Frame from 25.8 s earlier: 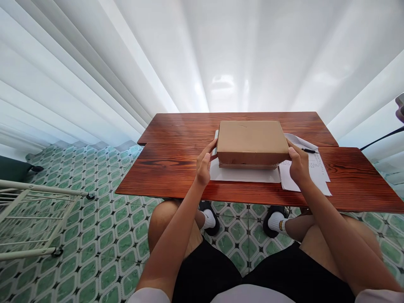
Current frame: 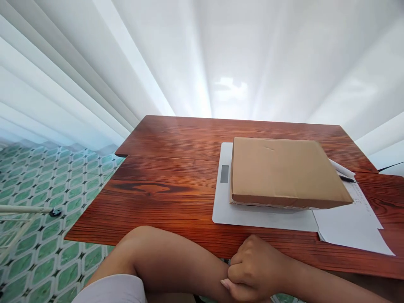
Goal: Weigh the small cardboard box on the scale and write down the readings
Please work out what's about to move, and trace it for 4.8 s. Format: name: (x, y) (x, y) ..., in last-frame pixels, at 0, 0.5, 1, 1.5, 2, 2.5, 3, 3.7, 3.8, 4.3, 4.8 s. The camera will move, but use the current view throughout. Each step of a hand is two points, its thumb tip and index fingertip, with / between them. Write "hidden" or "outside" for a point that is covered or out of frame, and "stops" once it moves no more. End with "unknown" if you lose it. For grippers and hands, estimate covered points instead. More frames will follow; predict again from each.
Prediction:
small brown cardboard box: (284, 173) (284, 173) (284, 173) (284, 173) (276, 174) (281, 175) (285, 175) (256, 163) (247, 159) (184, 152) (162, 163)
right hand: (225, 284)/(241, 284) (221, 283)/(237, 272) (335, 259)/(325, 258) (357, 178)/(343, 164) (335, 178)/(316, 162) (329, 184)/(316, 164) (333, 185)/(320, 163) (301, 162)/(295, 143) (290, 159)/(288, 140) (219, 146)/(231, 126) (194, 153)/(205, 138)

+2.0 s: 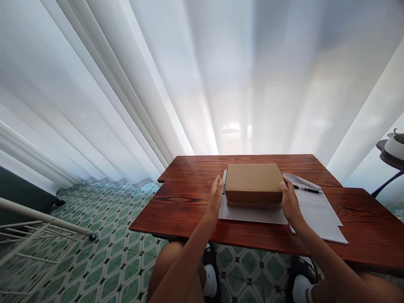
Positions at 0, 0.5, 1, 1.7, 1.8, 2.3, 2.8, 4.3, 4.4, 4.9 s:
small brown cardboard box: (254, 183) (255, 183) (256, 182) (236, 174) (232, 172) (201, 171) (190, 178) (189, 184) (187, 184) (182, 185)
left hand: (221, 180)/(219, 174) (230, 182)/(228, 174) (229, 182)/(228, 173) (211, 176)/(213, 168) (207, 175)/(209, 167) (180, 171)/(180, 168) (171, 179)/(171, 175) (172, 186)/(165, 178) (170, 186)/(161, 174) (213, 187)/(222, 179)
right hand: (283, 182)/(280, 176) (282, 186)/(280, 177) (283, 186)/(280, 176) (258, 172)/(262, 164) (252, 171)/(257, 163) (218, 167)/(226, 158) (206, 172)/(213, 165) (203, 181)/(212, 172) (203, 181)/(213, 172) (234, 176)/(233, 178)

